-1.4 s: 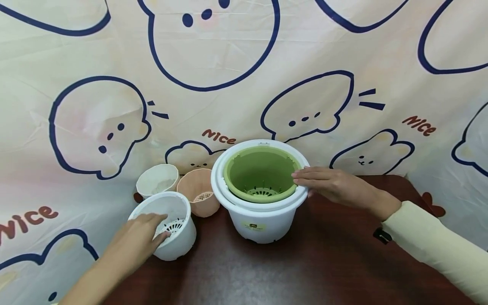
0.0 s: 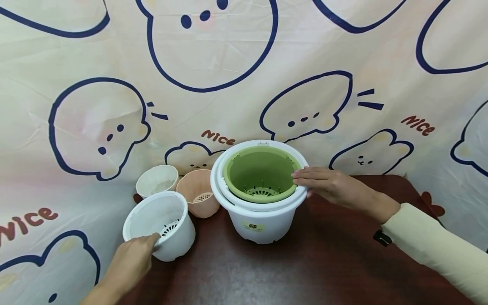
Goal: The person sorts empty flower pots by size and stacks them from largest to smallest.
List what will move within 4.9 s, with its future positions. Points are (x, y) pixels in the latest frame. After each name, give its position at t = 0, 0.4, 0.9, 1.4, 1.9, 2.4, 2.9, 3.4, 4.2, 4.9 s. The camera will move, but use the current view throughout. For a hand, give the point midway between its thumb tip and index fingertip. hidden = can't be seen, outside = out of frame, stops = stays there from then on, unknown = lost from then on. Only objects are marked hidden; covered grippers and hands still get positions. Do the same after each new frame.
white round rimmed flower pot: (159, 225) (149, 223) (137, 214) (132, 193) (140, 172) (154, 163) (165, 153) (176, 152) (191, 141) (215, 139)
left hand: (150, 247) (141, 240) (124, 233) (112, 220) (118, 203) (125, 194) (138, 184) (151, 180) (166, 168) (188, 164)

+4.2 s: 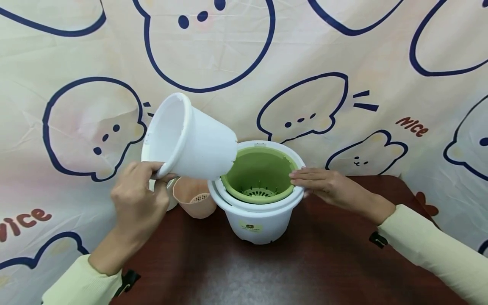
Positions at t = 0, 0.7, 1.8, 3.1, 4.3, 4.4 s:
white round rimmed flower pot: (188, 141) (212, 138) (226, 140) (252, 158) (259, 171) (259, 171)
left hand: (163, 168) (185, 164) (201, 161) (235, 170) (236, 191) (235, 190)

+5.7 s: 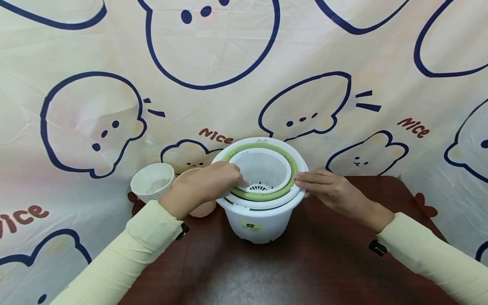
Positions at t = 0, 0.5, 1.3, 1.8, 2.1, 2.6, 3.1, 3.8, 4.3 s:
small cream faceted flower pot: (153, 184) (153, 184) (153, 184) (153, 184) (154, 185) (155, 185) (147, 179) (143, 158) (144, 143)

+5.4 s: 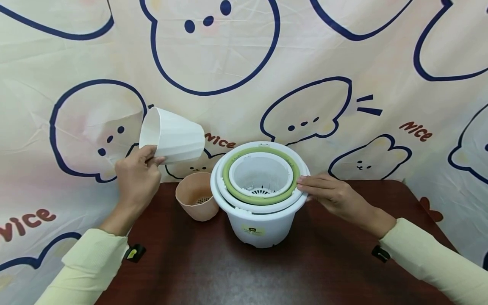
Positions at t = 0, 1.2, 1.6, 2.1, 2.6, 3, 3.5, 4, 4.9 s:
small cream faceted flower pot: (171, 136) (204, 131) (219, 131) (237, 137) (251, 150) (258, 162) (260, 168) (261, 173) (262, 174)
left hand: (154, 153) (186, 147) (205, 150) (223, 155) (236, 163) (241, 172) (249, 180) (258, 183) (260, 192)

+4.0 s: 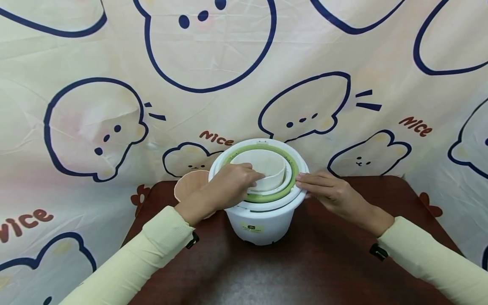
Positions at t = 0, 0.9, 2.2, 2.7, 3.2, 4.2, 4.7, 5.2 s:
small peach faceted flower pot: (194, 191) (194, 191) (194, 191) (196, 193) (194, 195) (178, 177) (178, 176) (174, 167)
left hand: (256, 181) (258, 189) (193, 198) (186, 211) (186, 209) (176, 186) (170, 187) (168, 176)

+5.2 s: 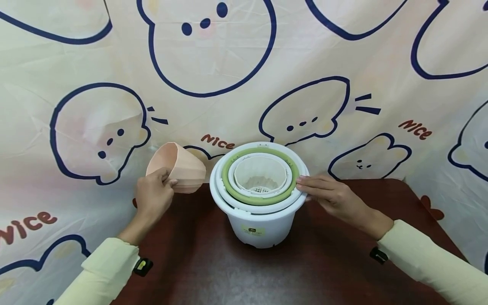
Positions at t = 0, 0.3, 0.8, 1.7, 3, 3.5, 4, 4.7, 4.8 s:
small peach faceted flower pot: (177, 168) (176, 161) (173, 150) (179, 135) (220, 132) (232, 137) (242, 145) (248, 155) (249, 156)
left hand: (170, 179) (166, 175) (167, 163) (169, 153) (208, 152) (220, 156) (230, 162) (237, 170) (239, 171)

